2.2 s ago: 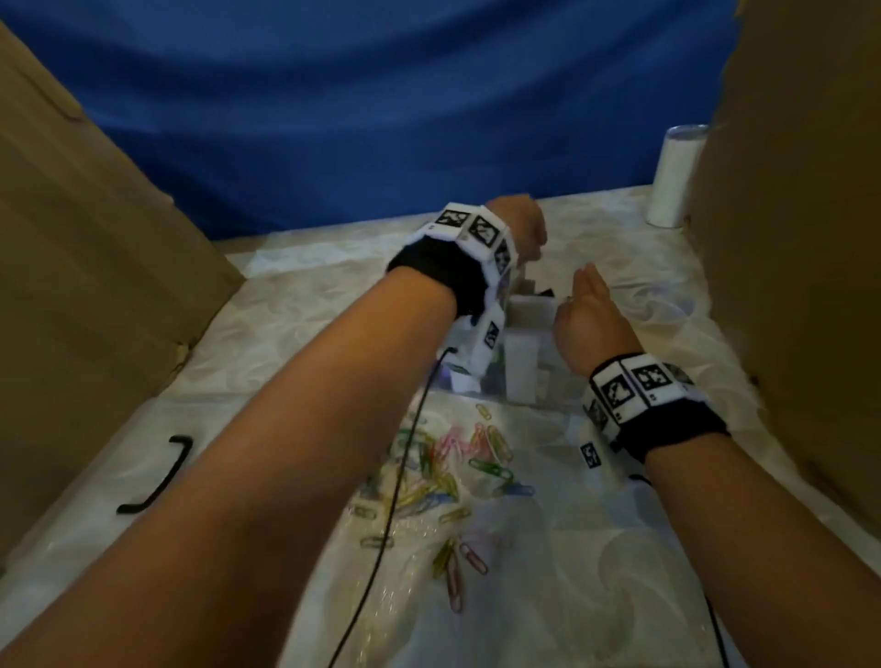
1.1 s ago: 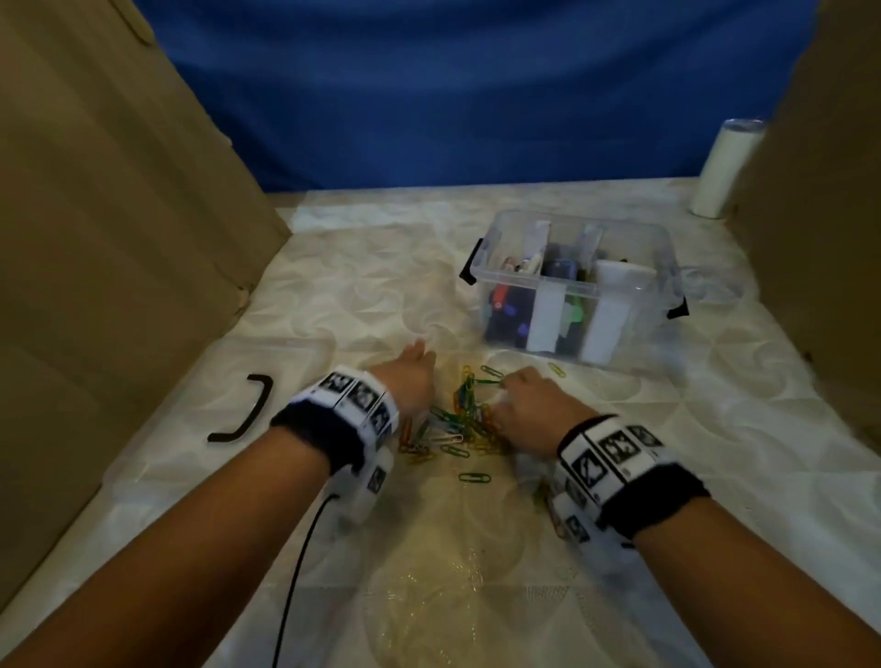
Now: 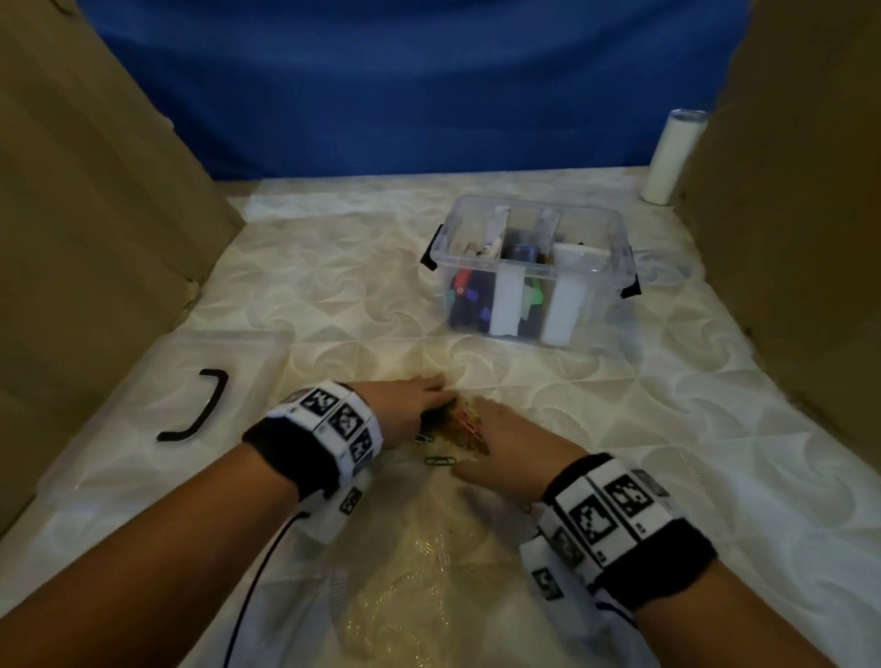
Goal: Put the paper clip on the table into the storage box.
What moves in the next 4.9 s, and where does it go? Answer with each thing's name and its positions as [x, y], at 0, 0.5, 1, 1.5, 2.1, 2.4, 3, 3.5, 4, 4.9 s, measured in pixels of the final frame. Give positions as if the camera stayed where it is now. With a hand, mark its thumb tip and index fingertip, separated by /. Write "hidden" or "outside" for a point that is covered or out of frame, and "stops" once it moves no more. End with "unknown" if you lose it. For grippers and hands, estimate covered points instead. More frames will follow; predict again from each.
small bunch of green paper clips: hidden hidden hidden [428, 425] [430, 377] [417, 372] [618, 196] hidden hidden hidden
left hand: [413, 411]/[454, 381] [394, 466]/[406, 407] [418, 451]/[442, 411] [418, 420]/[421, 416] [411, 385]/[416, 378] [397, 384]/[402, 379] [597, 222]/[595, 222] [595, 258]/[583, 255] [413, 385]/[421, 353] [431, 445]/[437, 407]
right hand: [448, 471]/[462, 408] [472, 479]/[482, 407] [452, 425]/[465, 397] [494, 405]/[478, 405] [600, 222]/[593, 223] [566, 242]/[570, 247] [620, 258]/[620, 240] [617, 262]/[618, 241] [491, 391]/[506, 333] [447, 437]/[448, 408]

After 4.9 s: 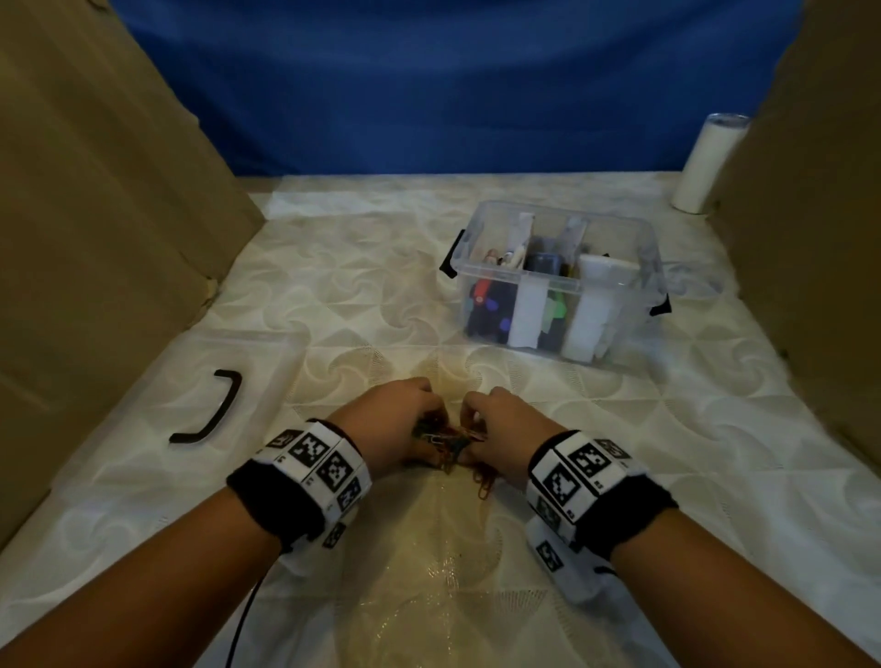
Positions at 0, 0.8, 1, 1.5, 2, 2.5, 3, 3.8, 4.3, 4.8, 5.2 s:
pile of colored paper clips: [452, 443] [468, 451] [468, 451] [468, 451] [468, 451] [468, 451] [468, 451] [460, 442] [468, 439] stops
left hand: [443, 461]/[450, 421] [433, 425]/[433, 416] [433, 421]/[433, 415] [444, 414]/[448, 406] [626, 256]/[614, 257] [581, 269]/[590, 267] [422, 485]/[419, 416] [437, 447]/[436, 433] [436, 436]/[435, 426] [458, 413]/[456, 404] [624, 253]/[619, 250]
right hand: [460, 453]/[462, 422] [577, 326]/[580, 325] [630, 243]/[631, 245] [651, 261]/[646, 256] [645, 285]/[648, 264] [636, 293]/[648, 266] [478, 505]/[512, 411] [478, 443]/[480, 440] [635, 265]/[630, 260] [660, 252]/[642, 251] [656, 284]/[651, 262]

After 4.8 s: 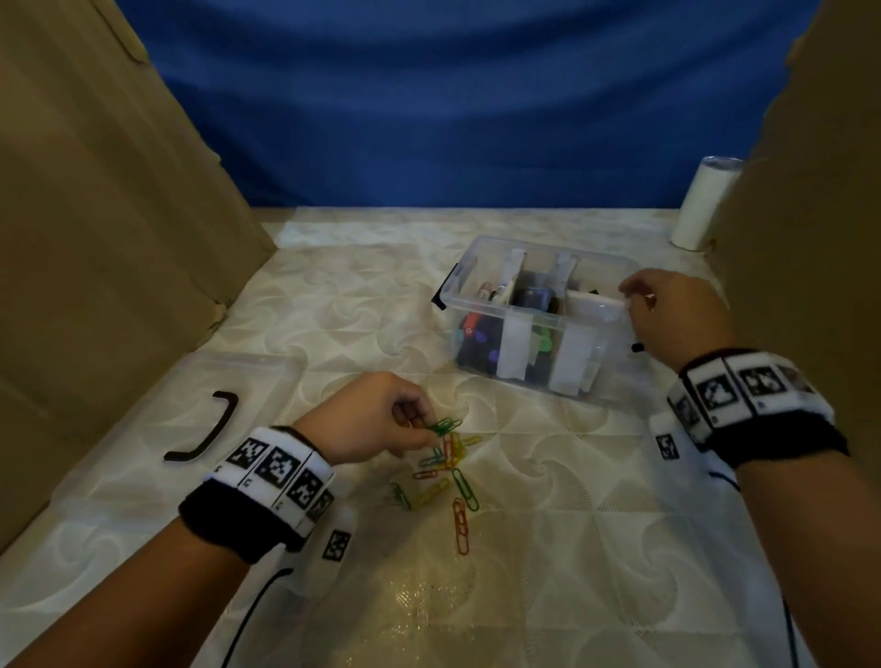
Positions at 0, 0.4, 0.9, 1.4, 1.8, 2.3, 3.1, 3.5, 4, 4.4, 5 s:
left hand: [436, 442]/[435, 433] [602, 292]/[598, 288] [571, 298]/[575, 295] [396, 520]/[407, 478] [394, 497]/[404, 478] [416, 460]/[391, 457] [452, 475]/[411, 483] [428, 465]/[420, 461] [376, 440]/[381, 447] [376, 440]/[390, 462] [418, 484]/[411, 481]
right hand: [638, 291]/[623, 289] [635, 322]/[633, 300] [619, 330]/[630, 299] [444, 522]/[470, 479] [464, 484]/[462, 482] [495, 442]/[480, 436] [456, 508]/[469, 497] [514, 438]/[508, 448] [416, 449]/[447, 418] [446, 438]/[445, 454] [474, 415]/[469, 428]

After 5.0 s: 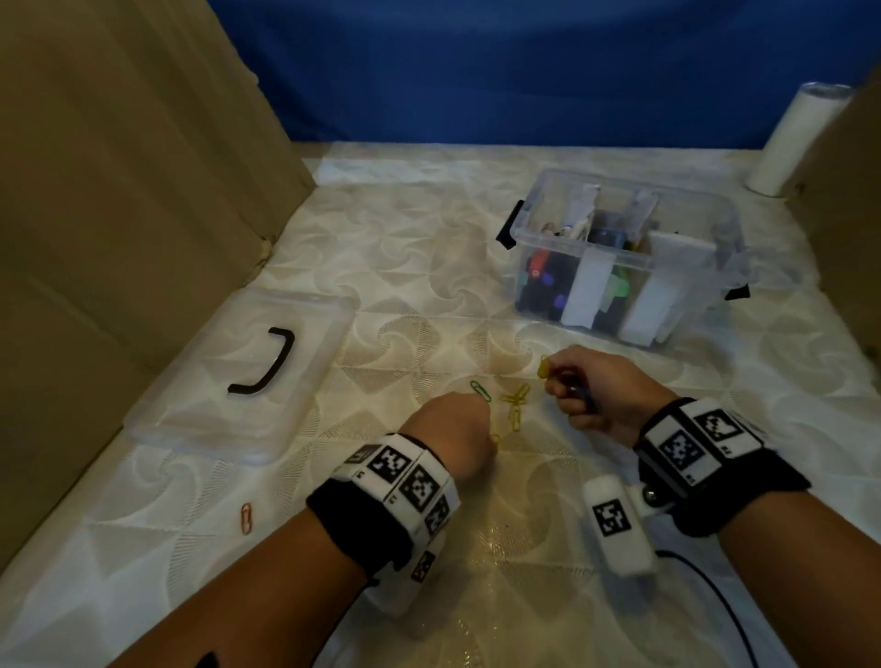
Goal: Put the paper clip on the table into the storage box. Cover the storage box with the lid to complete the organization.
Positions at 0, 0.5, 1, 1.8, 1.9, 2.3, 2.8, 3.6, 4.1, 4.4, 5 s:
left hand: [486, 427]/[476, 424] [488, 397]/[486, 419] [486, 367]/[475, 368] [424, 328]/[418, 348] [405, 329]/[400, 356] [264, 459]/[218, 486] [256, 513]/[232, 511] [488, 359]/[484, 367] [680, 233]/[669, 231] [700, 251]/[680, 240] [457, 286]/[448, 251]
right hand: [549, 360]/[545, 373] [558, 359]/[546, 371] [507, 415]/[511, 395] [563, 364]/[556, 376] [551, 374]/[538, 382] [519, 390]/[524, 400] [536, 393]/[537, 395] [657, 239]/[665, 254] [738, 246]/[738, 241] [741, 248]/[739, 235] [633, 240]/[670, 177]

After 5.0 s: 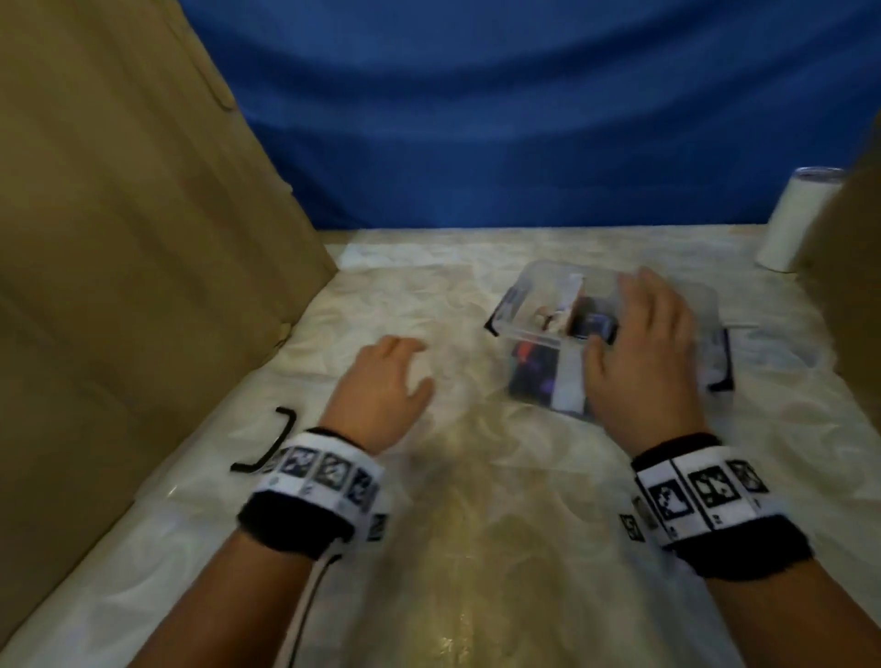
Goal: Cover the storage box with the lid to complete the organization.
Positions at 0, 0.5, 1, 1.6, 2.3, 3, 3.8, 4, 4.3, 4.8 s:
clear plastic lid with black handle: [253, 443] [256, 448] [310, 396] [582, 267] [603, 308] [586, 311] stops
left hand: [439, 376]/[434, 342] [224, 493]/[179, 475] [270, 416]/[237, 374] [483, 271]/[474, 237] [511, 298]/[509, 296] [513, 312]/[490, 294] [554, 317]/[500, 290] [555, 311]/[498, 290] [552, 310]/[498, 268] [549, 308]/[514, 274]
right hand: [601, 338]/[633, 280] [320, 391]/[346, 365] [388, 334]/[398, 334] [696, 291]/[714, 256] [669, 309]/[709, 298] [665, 310]/[684, 294] [671, 312]/[686, 300] [658, 307]/[686, 274] [623, 305]/[702, 300] [629, 298]/[691, 281]

